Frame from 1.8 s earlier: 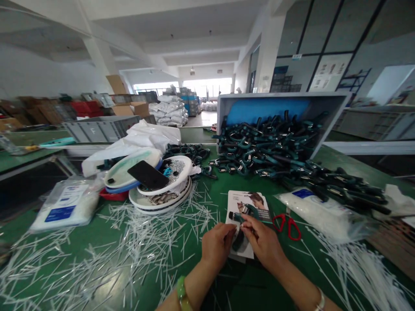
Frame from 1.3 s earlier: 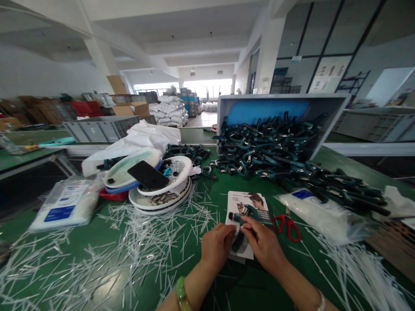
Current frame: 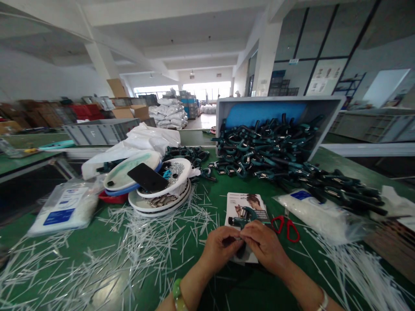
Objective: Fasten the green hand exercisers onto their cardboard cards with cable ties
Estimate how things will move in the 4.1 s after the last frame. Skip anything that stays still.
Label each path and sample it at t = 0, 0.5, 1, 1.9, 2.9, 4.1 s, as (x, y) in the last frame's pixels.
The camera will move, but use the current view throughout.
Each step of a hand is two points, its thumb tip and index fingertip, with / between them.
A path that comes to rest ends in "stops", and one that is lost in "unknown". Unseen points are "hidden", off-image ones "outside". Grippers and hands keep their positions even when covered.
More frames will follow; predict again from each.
green hand exerciser tied to a printed card: (245, 223) (246, 221) (250, 225) (254, 225) (248, 224) (244, 223)
red-handled scissors: (284, 225) (284, 225) (284, 225) (284, 225) (304, 235) (265, 235)
white cable tie: (240, 233) (241, 227) (250, 236) hidden hidden hidden
left hand: (241, 241)/(242, 239) (238, 241)/(235, 231) (241, 235)/(234, 230) (241, 233)/(234, 232) (243, 228)/(243, 229) (224, 211)/(227, 215)
right hand: (245, 235)/(240, 237) (248, 221)/(243, 226) (251, 250)/(245, 255) (336, 253)/(326, 249) (300, 234)/(292, 231) (269, 236)/(262, 230)

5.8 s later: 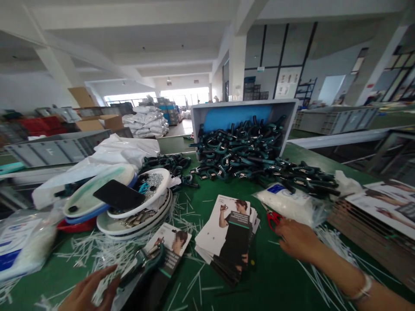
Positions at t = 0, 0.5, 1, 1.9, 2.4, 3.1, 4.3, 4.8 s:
printed cardboard card: (227, 231) (229, 230) (227, 221) (233, 222) (236, 225) (231, 228) (231, 232) (240, 236)
white cable tie: hidden hidden hidden (303, 232) (293, 227) (250, 218) (236, 229) hidden
stack of printed cardboard cards: (227, 239) (232, 239) (223, 228) stops
right hand: (280, 230)/(277, 233) (312, 249)/(305, 248) (317, 244)/(319, 253) (306, 230)/(305, 238) (295, 227)/(297, 235) (249, 217)/(251, 219) (240, 230)/(237, 232) (248, 221)/(243, 225)

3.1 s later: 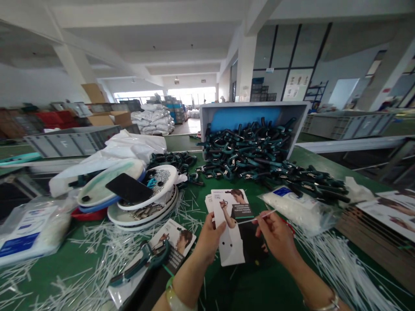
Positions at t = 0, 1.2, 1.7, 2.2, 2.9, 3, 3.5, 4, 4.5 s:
printed cardboard card: (236, 227) (237, 231) (246, 236) (231, 234) (208, 230) (207, 230) (230, 238) (237, 229) (234, 227)
white cable tie: (257, 219) (243, 228) hidden hidden (219, 233) (219, 231) hidden hidden hidden
left hand: (229, 220)/(221, 212) (237, 229)/(231, 221) (233, 238)/(236, 230) (220, 228)/(228, 231) (210, 228)/(213, 230) (210, 228)/(213, 229) (218, 231)/(227, 237) (224, 229)/(228, 228) (228, 230)/(229, 228)
right hand: (256, 217)/(258, 219) (246, 229)/(243, 231) (255, 221)/(249, 225) (233, 218)/(228, 224) (224, 232)/(219, 234) (226, 231)/(221, 234) (230, 217)/(224, 222) unknown

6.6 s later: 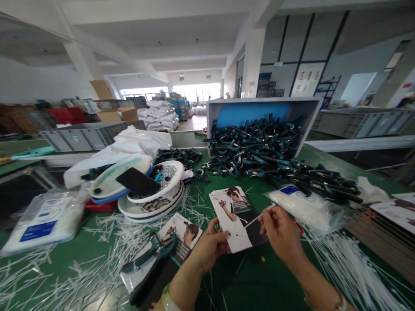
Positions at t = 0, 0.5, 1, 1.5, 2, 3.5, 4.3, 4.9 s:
printed cardboard card: (237, 218) (236, 217) (234, 218) (237, 210) (239, 203) (241, 214) stops
green hand exerciser: hidden hidden hidden hidden hidden hidden (270, 177) (259, 157)
white cable tie: (257, 218) (254, 224) (244, 224) (233, 225) (249, 220) hidden hidden hidden
left hand: (231, 232)/(224, 220) (237, 236)/(230, 220) (237, 234)/(235, 237) (240, 227)/(241, 222) (253, 221)/(248, 225) (227, 223)/(224, 213) (237, 220)/(240, 223) (236, 230)/(241, 225)
right hand: (262, 213)/(263, 218) (256, 219)/(258, 226) (253, 248)/(246, 229) (253, 231)/(246, 221) (257, 219)/(250, 215) (303, 238)/(305, 236) (266, 180)/(267, 176) (258, 154)/(259, 152)

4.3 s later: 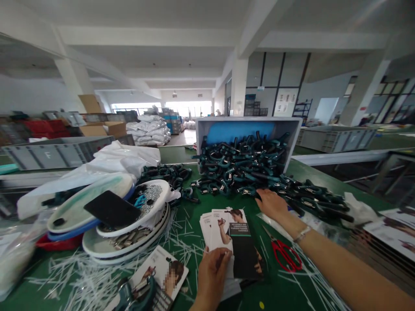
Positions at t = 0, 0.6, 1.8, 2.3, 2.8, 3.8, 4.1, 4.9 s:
printed cardboard card: (235, 242) (235, 242) (232, 253) stops
green hand exerciser: (261, 196) (249, 176) (221, 239) (228, 242) stops
left hand: (228, 253)/(232, 256) (228, 265)/(234, 259) (220, 256)/(219, 253) (223, 226)/(222, 219) (227, 231)/(234, 230) stops
right hand: (258, 200)/(258, 195) (247, 173)/(248, 170) (235, 249)/(230, 245) (234, 241)/(232, 246) (230, 234)/(232, 239) (230, 237)/(234, 243) (231, 238)/(234, 244) (229, 238)/(233, 240)

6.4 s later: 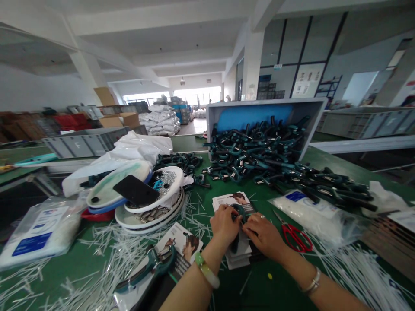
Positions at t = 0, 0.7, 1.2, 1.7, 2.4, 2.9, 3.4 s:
white cable tie: hidden (231, 229) (234, 228) (232, 227) (234, 229) (240, 231) (238, 228)
left hand: (240, 216)/(237, 214) (227, 234)/(229, 230) (226, 232)/(231, 230) (226, 232)/(232, 230) (229, 232)/(236, 230) (238, 234)/(241, 231) (235, 239)/(235, 227)
right hand: (246, 228)/(244, 231) (237, 230)/(236, 227) (240, 231)/(238, 222) (240, 229)/(239, 221) (238, 231)/(236, 224) (245, 231)/(241, 234) (245, 222)/(241, 226)

